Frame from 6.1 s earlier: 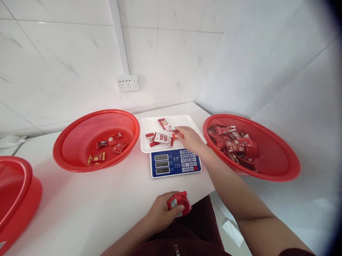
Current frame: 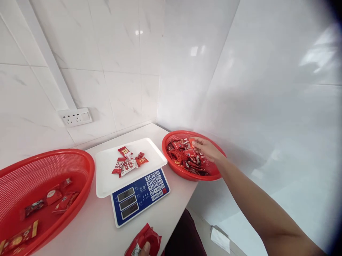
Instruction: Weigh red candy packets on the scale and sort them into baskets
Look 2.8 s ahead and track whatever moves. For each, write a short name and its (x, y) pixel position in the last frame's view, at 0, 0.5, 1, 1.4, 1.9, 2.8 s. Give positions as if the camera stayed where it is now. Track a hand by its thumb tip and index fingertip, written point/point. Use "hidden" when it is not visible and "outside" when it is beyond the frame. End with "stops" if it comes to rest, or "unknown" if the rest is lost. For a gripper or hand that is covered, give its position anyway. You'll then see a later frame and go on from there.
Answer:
large red packet with silver label: hidden (143, 248) (144, 248) (134, 243) (135, 241) (132, 241)
small orange candy packet: (192, 142) (157, 193) (155, 214) (145, 227) (142, 231) (136, 237)
right hand: (191, 142)/(190, 142) (158, 191)/(158, 193) (154, 211)/(154, 212) (146, 236)/(139, 230) outside/(138, 222) (212, 152)/(207, 147)

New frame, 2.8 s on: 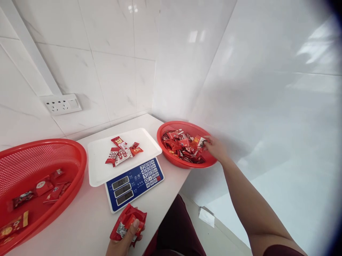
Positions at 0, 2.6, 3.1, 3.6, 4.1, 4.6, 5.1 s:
small orange candy packet: (131, 221) hidden hidden hidden hidden (138, 224) (138, 224)
right hand: (206, 142)/(202, 138) (198, 141)/(193, 140) (187, 148)/(190, 149) (189, 138)/(187, 137) (188, 138)/(187, 132) (191, 155)/(185, 147) (195, 146)/(190, 140)

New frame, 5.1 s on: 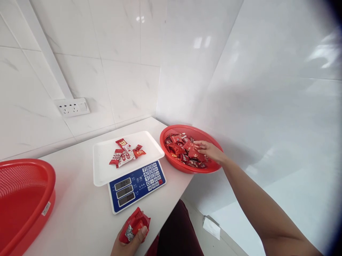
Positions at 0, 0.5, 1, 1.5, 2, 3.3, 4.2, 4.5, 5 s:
large red packet with silver label: (134, 226) (134, 227) (135, 227) (135, 228) (134, 223) (150, 216) (149, 219) stops
flat red candy packet: (193, 151) (190, 150) (150, 158) (129, 156) stops
left hand: (146, 223)/(142, 217) (145, 223)/(142, 216) (145, 227)/(143, 216) (146, 229)/(144, 217) (143, 222)/(142, 213) (127, 169)/(128, 165) (129, 148)/(128, 144) (121, 150)/(120, 146) (122, 146)/(120, 142)
right hand: (198, 150)/(193, 144) (196, 147)/(192, 147) (153, 152)/(152, 149) (151, 192)/(152, 197) (146, 225)/(138, 202) (152, 215)/(147, 205) (150, 219)/(145, 208) stops

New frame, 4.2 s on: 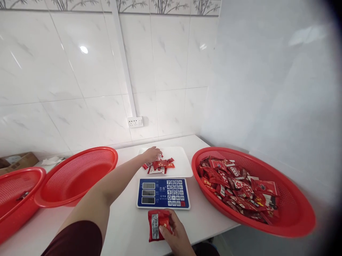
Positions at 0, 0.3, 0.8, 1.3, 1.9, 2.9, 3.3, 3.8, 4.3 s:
flat red candy packet: (160, 164) (160, 164) (160, 164) (160, 164) (160, 164) (160, 164) (167, 163) hidden hidden
red and yellow candy packet: (160, 156) (156, 155) (156, 152) (150, 148) (145, 161) (121, 165) (112, 166) (112, 166) hidden
small orange candy packet: (170, 166) (170, 166) (170, 166) (170, 166) (170, 166) (170, 166) (170, 166) (158, 149) hidden
red basket with white sticker: (79, 176) (79, 176) (79, 176) (79, 176) (79, 176) (101, 163) stops
left hand: (161, 157)/(162, 153) (156, 156)/(156, 153) (157, 153)/(156, 150) (151, 152)/(153, 148) (146, 171)/(152, 156) (132, 160)/(130, 156) (170, 168)/(170, 157) (158, 151)/(159, 149) (136, 155)/(134, 146)
right hand: (160, 225)/(159, 214) (159, 226)/(159, 214) (159, 225)/(158, 215) (158, 227)/(158, 214) (156, 229)/(157, 217) (157, 230)/(156, 217) stops

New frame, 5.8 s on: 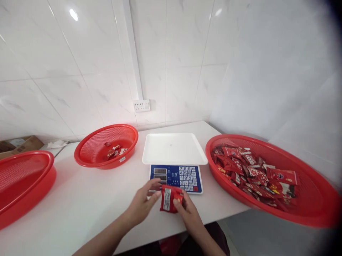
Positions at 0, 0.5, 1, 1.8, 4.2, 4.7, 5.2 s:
large red packet with silver label: (170, 199) (162, 192) (164, 158) (164, 147) stops
small orange candy packet: hidden (182, 200) (185, 174) (187, 149) stops
red and white candy packet: hidden hidden hidden hidden hidden (192, 145) (182, 157)
left hand: (158, 189)/(159, 179) (163, 192)/(167, 194) (164, 197)/(168, 197) (176, 220)/(178, 218) (180, 220)/(181, 221) (180, 226)/(181, 223) (179, 228)/(182, 224)
right hand: (175, 199)/(172, 188) (176, 191)/(174, 188) (176, 162)/(176, 162) (182, 157)/(183, 141) unknown

